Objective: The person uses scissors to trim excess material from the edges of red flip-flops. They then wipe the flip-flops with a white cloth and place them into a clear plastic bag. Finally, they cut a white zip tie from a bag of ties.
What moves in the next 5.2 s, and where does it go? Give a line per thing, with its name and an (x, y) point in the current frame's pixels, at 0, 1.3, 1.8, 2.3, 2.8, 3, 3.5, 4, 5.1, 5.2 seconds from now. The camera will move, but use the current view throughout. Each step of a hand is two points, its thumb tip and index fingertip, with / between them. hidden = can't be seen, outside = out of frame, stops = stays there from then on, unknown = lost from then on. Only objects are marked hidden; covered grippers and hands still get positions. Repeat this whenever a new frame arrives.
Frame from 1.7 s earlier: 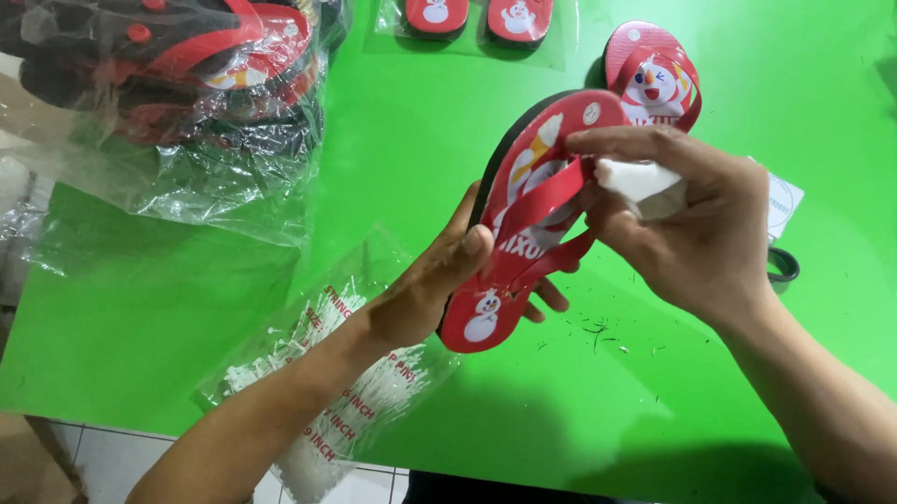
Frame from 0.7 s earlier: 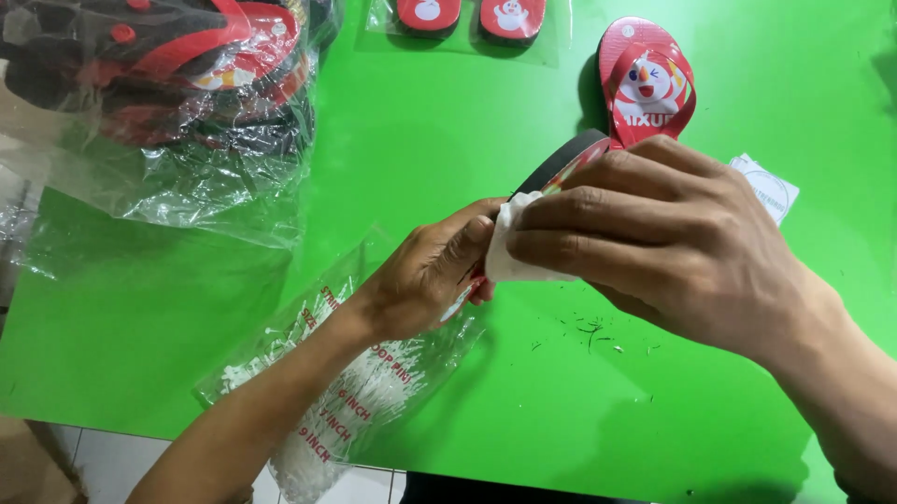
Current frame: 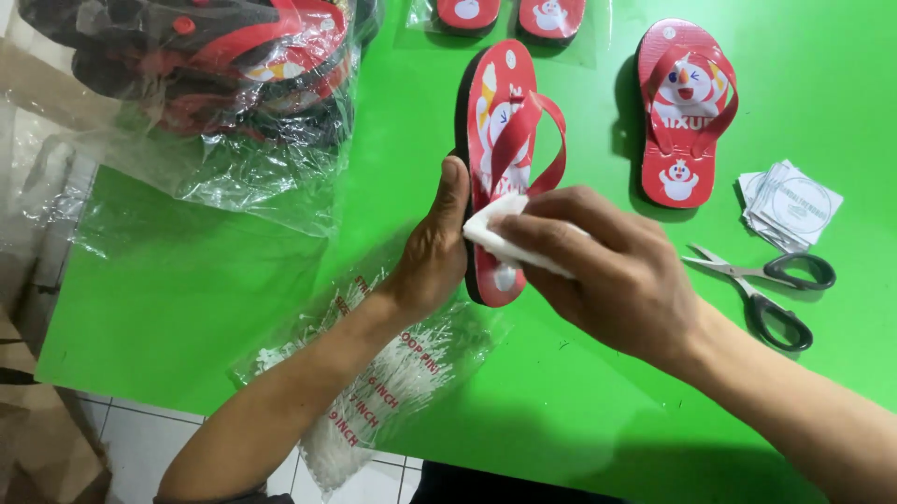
red flip-flop: (505, 165) (499, 167) (476, 159) (509, 137) (431, 114) (426, 129) (432, 128) (404, 137) (482, 160) (495, 160)
white cloth: (507, 232) (517, 255) (740, 192) (866, 206) (551, 77) (543, 73) (501, 194) (523, 141) (546, 197) (562, 262)
left hand: (461, 193)/(463, 143) (471, 219)/(448, 167) (459, 174)/(486, 114) (486, 159)/(475, 112) (432, 174)/(413, 121) (436, 195)/(411, 138) (439, 192)/(411, 117) (413, 183)/(395, 113) (466, 167)/(434, 117) (480, 168)/(443, 119)
right hand: (512, 253)/(505, 223) (525, 275)/(500, 251) (766, 191)/(748, 157) (890, 212)/outside (585, 56)/(593, 65) (561, 72)/(565, 59) (542, 205)/(510, 190) (538, 130)/(516, 129) (577, 196)/(555, 186) (597, 265)/(572, 254)

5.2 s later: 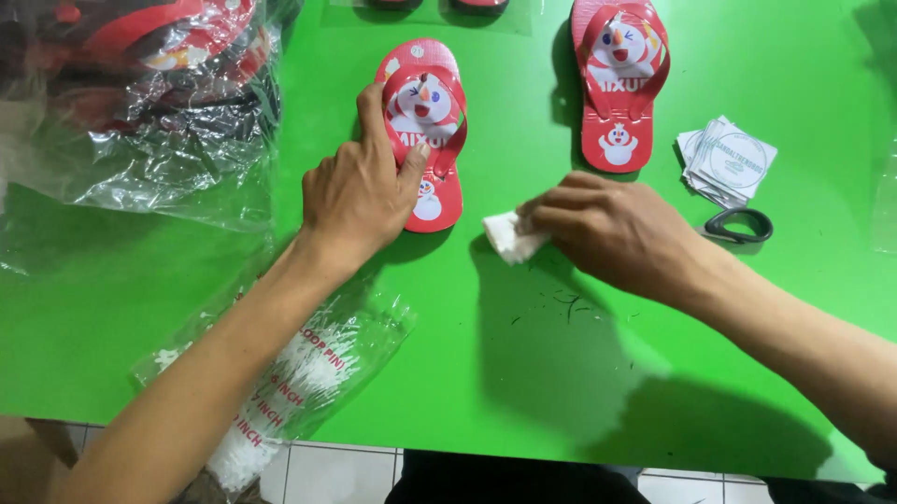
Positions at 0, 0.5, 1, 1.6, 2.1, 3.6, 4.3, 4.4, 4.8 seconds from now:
red flip-flop: (619, 77) (619, 77) (599, 73) (493, 93) (541, 131) (524, 134) stops
white cloth: (513, 235) (706, 267) (837, 114) (554, 100) (629, 341) (691, 97) (597, 188) (594, 251) (621, 159)
black-handled scissors: (729, 230) (729, 230) (729, 230) (729, 230) (729, 230) (740, 115) (424, 86) (413, 94) (396, 96)
left hand: (420, 145)/(378, 95) (579, 97)/(533, 62) (553, 11)/(563, 17) (432, 18)/(464, 6) (507, 75)/(499, 73) (571, 144)/(573, 118) (363, 125)/(352, 112) (357, 132)/(342, 118) (346, 130)/(329, 119)
right hand: (548, 235)/(522, 226) (725, 301)/(713, 261) (830, 145)/(850, 108) (581, 99)/(565, 102) (654, 339)/(623, 332) (701, 118)/(702, 98) (628, 197)/(614, 188) (628, 265)/(609, 253) (662, 165)/(636, 158)

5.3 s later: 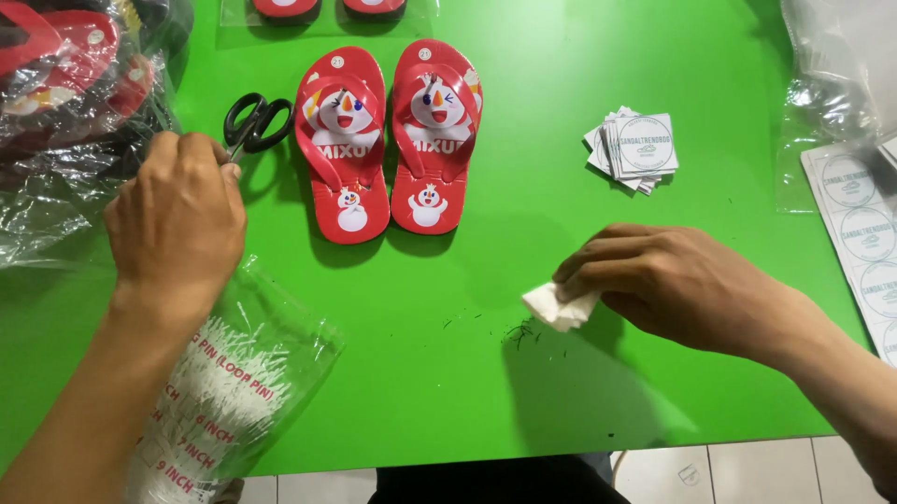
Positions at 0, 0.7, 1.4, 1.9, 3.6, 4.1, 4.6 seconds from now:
red flip-flop: (343, 144) (343, 144) (353, 136) (368, 85) (401, 125) (420, 139) (390, 84)
red flip-flop: (435, 136) (435, 136) (435, 136) (454, 142) (466, 56) stops
white cloth: (561, 304) (577, 317) (536, 363) (684, 278) (685, 297) stops
black-handled scissors: (248, 136) (252, 157) (244, 167) stops
left hand: (231, 172)/(214, 166) (252, 202)/(231, 178) (378, 149)/(337, 135) (425, 107)/(390, 116) (399, 245)/(380, 166) (422, 262)/(411, 193) (551, 182)/(505, 65)
right hand: (592, 294)/(556, 298) (611, 309)/(573, 306) (558, 353)/(529, 353) (718, 296)/(687, 272) unknown

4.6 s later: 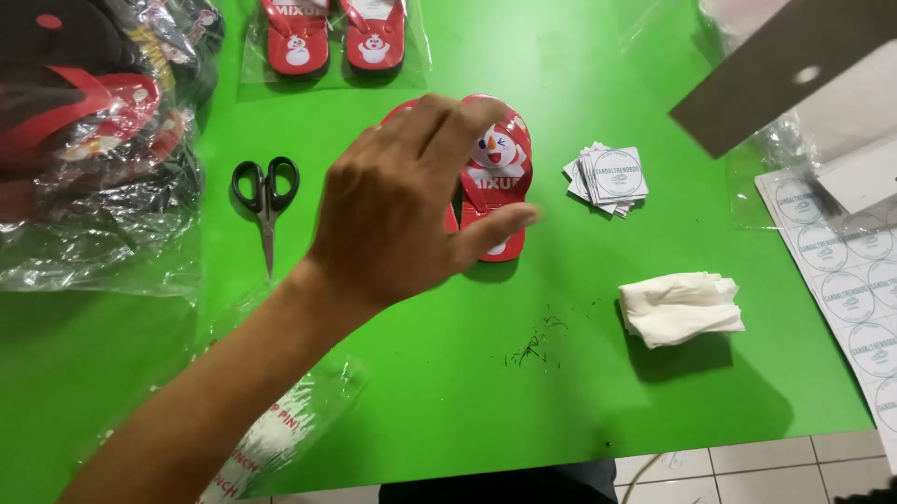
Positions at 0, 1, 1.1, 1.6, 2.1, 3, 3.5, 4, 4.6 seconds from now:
clear plastic bag with white header: (792, 63) (521, 43) (524, 44) (514, 46) (519, 57) (481, 110) (448, 120) (419, 95) (347, 62)
left hand: (539, 208)/(497, 116) (549, 193)/(504, 64) (547, 188)/(508, 62) (545, 180)/(503, 58) (519, 184)/(498, 69) (552, 201)/(577, 160) (604, 249)/(589, 270) (561, 187)/(543, 201) (305, 48)/(345, 2)
right hand: outside/(817, 12) (562, 166)/(545, 106) (564, 162)/(547, 104) (562, 153)/(538, 127) (569, 147)/(555, 122) (463, 139)/(464, 64) (361, 126)/outside (369, 166)/(343, 102) (508, 137)/(490, 144)

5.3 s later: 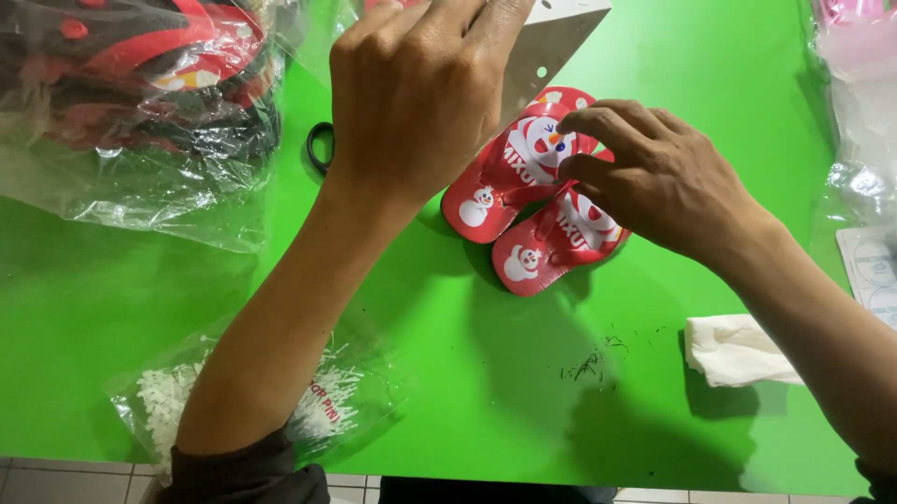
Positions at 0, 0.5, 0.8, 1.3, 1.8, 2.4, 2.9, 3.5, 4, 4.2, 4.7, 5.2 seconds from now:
red flip-flop: (516, 165) (520, 184) stops
red flip-flop: (563, 231) (597, 195) stops
clear plastic bag with white header: (526, 49) (553, 39) (622, 54) (711, 63) (662, 102) stops
bag of white loop pin ties: (252, 402) (252, 402) (252, 402) (252, 402) (252, 402) (274, 355) (295, 343) (304, 335) (304, 330) (306, 329) (295, 330) (236, 330)
single white loop pin tie: hidden hidden hidden hidden hidden hidden hidden (391, 298) (440, 288) (456, 278) (495, 229) (559, 244)
left hand: (463, 29)/(512, 10) (483, 19)/outside (608, 108)/(637, 66) (663, 112)/(667, 53) (473, 269)/(424, 239) (374, 406)/(315, 278) (399, 382)/(348, 274) (402, 378)/(354, 268) (392, 384)/(335, 261) (392, 384)/(331, 260) (382, 381)/(318, 258) (444, 362)/(413, 272)
right hand: (579, 189)/(565, 169) (586, 163)/(575, 147) (683, 83)/outside (757, 98)/(784, 42) (710, 180)/(716, 139) (475, 318)/(463, 297) (404, 333)/(391, 301) (401, 303)/(400, 297) (466, 288)/(469, 294) (482, 280)/(482, 290) (552, 232)/(539, 240) (643, 248)/(639, 252)

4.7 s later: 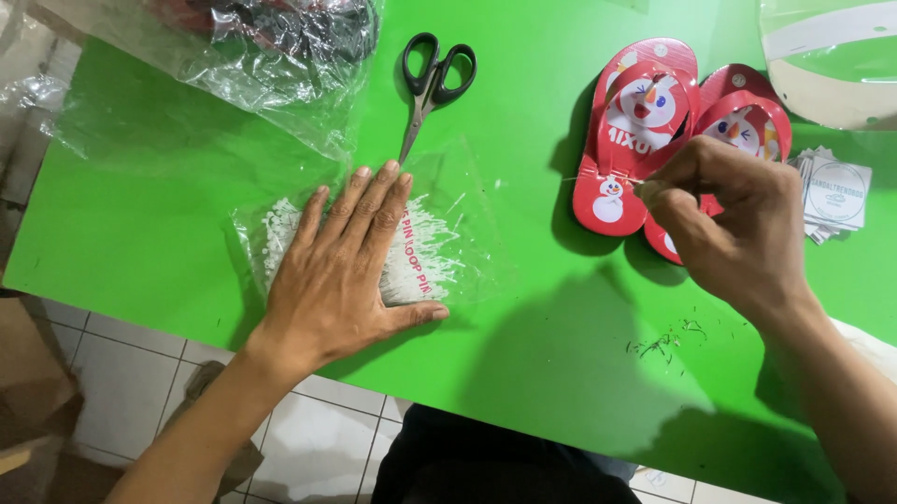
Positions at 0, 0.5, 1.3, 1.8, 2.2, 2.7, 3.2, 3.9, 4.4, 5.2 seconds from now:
black-handled scissors: (429, 92) (429, 92) (429, 92) (408, 83) (433, 95) (640, 96) (739, 276) (660, 267) (655, 271) (653, 313)
bag of white loop pin ties: (364, 249) (307, 239) stops
single white loop pin tie: (596, 179) (661, 209) (654, 267) (603, 301) (606, 311) (614, 298) (638, 261) (620, 263) (627, 270) (620, 261)
left hand: (443, 317)/(400, 179) (525, 307)/(514, 204) (621, 232)/(619, 218) (589, 236)/(574, 212) (602, 239)/(590, 225) (599, 246)/(589, 229) (607, 248)/(594, 231) (619, 274)/(614, 259) (619, 275)/(618, 265) (612, 268)/(610, 255)
right hand: (663, 192)/(646, 199) (766, 228)/(759, 232) (710, 333)/(699, 298) (457, 105)/(408, 33) (468, 104)/(442, 62) (682, 175)/(644, 79) (705, 337)/(704, 255) (639, 308)/(652, 253) (636, 303)/(646, 260) (634, 346)/(663, 290)

